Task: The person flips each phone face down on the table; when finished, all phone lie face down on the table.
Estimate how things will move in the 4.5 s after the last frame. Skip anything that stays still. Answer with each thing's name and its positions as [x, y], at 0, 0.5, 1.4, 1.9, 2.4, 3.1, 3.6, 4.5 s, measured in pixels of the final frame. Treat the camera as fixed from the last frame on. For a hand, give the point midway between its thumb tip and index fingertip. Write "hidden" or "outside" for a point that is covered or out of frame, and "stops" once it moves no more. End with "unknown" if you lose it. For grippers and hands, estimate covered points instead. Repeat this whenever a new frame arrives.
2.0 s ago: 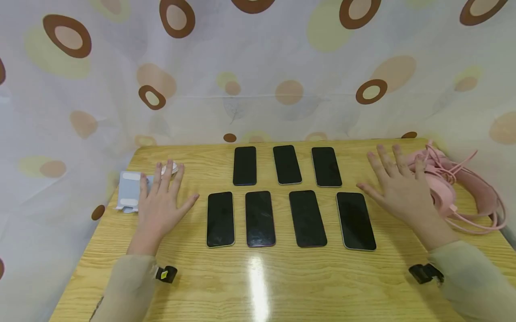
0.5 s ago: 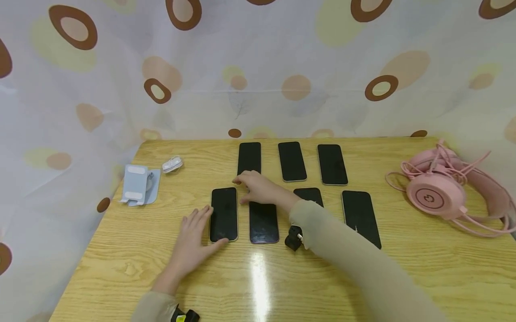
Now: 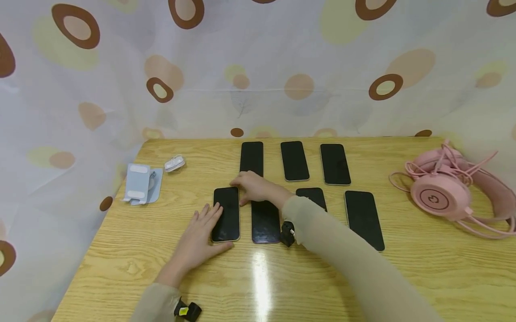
pale yellow-backed phone: [227, 214] [227, 214] [221, 213] [213, 211] [208, 211] [204, 214] [214, 213] [219, 214]
left hand: [235, 222] [236, 222] [228, 222] [219, 220] [217, 222] [206, 223] [215, 222] [219, 224]
right hand: [241, 193] [241, 196] [235, 192] [223, 189] [219, 190] [215, 194] [226, 193] [232, 193]

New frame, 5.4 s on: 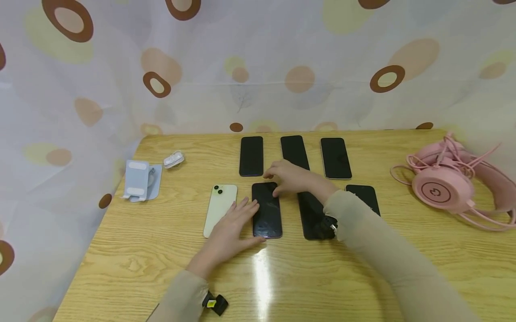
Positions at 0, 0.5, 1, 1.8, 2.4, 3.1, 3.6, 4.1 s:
purple-backed phone: [267, 210] [267, 210] [268, 211] [263, 207] [255, 205] [248, 207] [254, 208] [261, 211]
left hand: [268, 219] [270, 221] [270, 221] [266, 218] [259, 214] [256, 216] [258, 216] [262, 218]
right hand: [273, 186] [280, 188] [281, 191] [274, 184] [261, 181] [255, 185] [259, 184] [266, 187]

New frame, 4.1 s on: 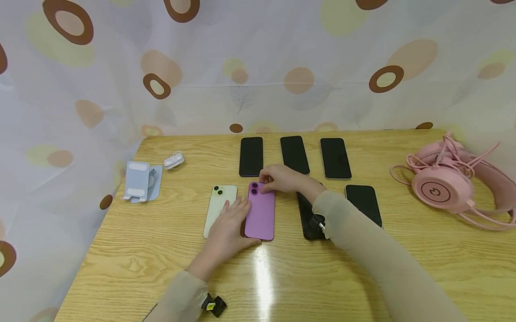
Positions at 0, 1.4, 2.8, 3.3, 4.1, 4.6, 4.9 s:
purple-backed phone: [309, 213] [309, 213] [317, 211] [311, 208] [298, 208] [296, 209] [301, 210]
left hand: [261, 218] [302, 215] [317, 220] [313, 217] [304, 215] stops
right hand: [266, 187] [310, 180] [325, 189] [318, 184] [299, 182] [300, 185] [303, 186]

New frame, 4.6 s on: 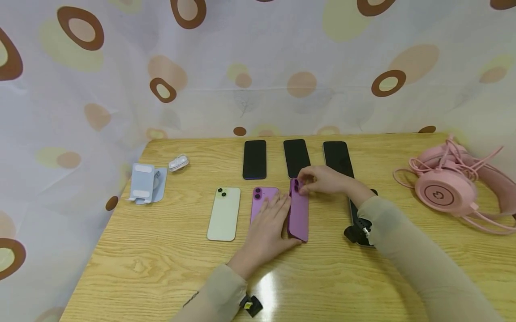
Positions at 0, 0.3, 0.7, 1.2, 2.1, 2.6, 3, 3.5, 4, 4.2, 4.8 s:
purple-backed phone: [299, 210] [305, 211] [311, 213] stops
pale blue-backed phone: [357, 216] [357, 216] [357, 216] [357, 216] [357, 216] [357, 216] [375, 218] [374, 217] [363, 212] [359, 210] [347, 210]
left hand: [300, 216] [303, 218] [307, 220] [308, 220] [354, 225] [373, 229] [371, 230] [370, 227] [360, 224] [356, 220] [345, 218]
right hand: [303, 187] [307, 188] [311, 190] [310, 190] [364, 189] [374, 194] [374, 199] [377, 195] [364, 186] [358, 185] [342, 184]

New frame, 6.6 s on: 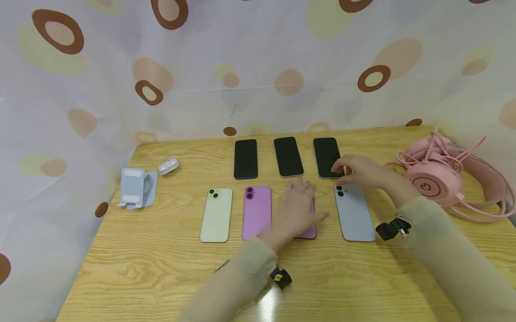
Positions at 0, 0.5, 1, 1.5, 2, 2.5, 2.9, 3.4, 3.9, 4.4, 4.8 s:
dark blue-backed phone: [246, 159] [246, 159] [246, 159] [245, 160] [243, 159] [235, 156] [226, 158] [223, 159] [234, 160] stops
left hand: [324, 197] [254, 157] [245, 161] [245, 161] [244, 161] [241, 156] [232, 152] [226, 156] [232, 160] [236, 162] [255, 157]
right hand: [336, 178] [294, 165] [264, 164] [260, 162] [257, 157] [245, 152] [234, 156] [236, 165] [247, 165] [251, 165] [271, 161]

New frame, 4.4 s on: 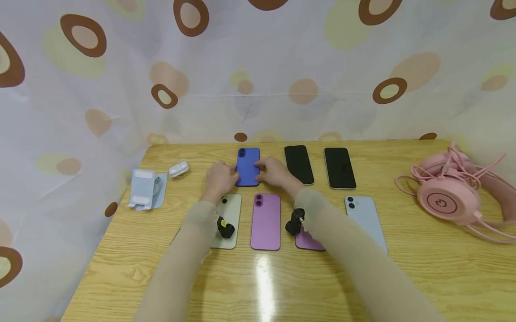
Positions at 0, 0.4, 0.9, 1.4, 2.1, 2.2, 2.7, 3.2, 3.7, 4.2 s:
silver-white-backed phone: [299, 165] [299, 165] [299, 165] [298, 165] [296, 163] [295, 161] [284, 161] [277, 161] [278, 163] [286, 168]
left hand: [245, 168] [266, 163] [293, 168] [299, 173] [299, 172] [298, 170] [290, 162] [282, 162] [275, 162] [281, 173]
right hand: [261, 171] [281, 167] [312, 165] [315, 173] [311, 168] [310, 165] [292, 161] [287, 166] [290, 172] [299, 173]

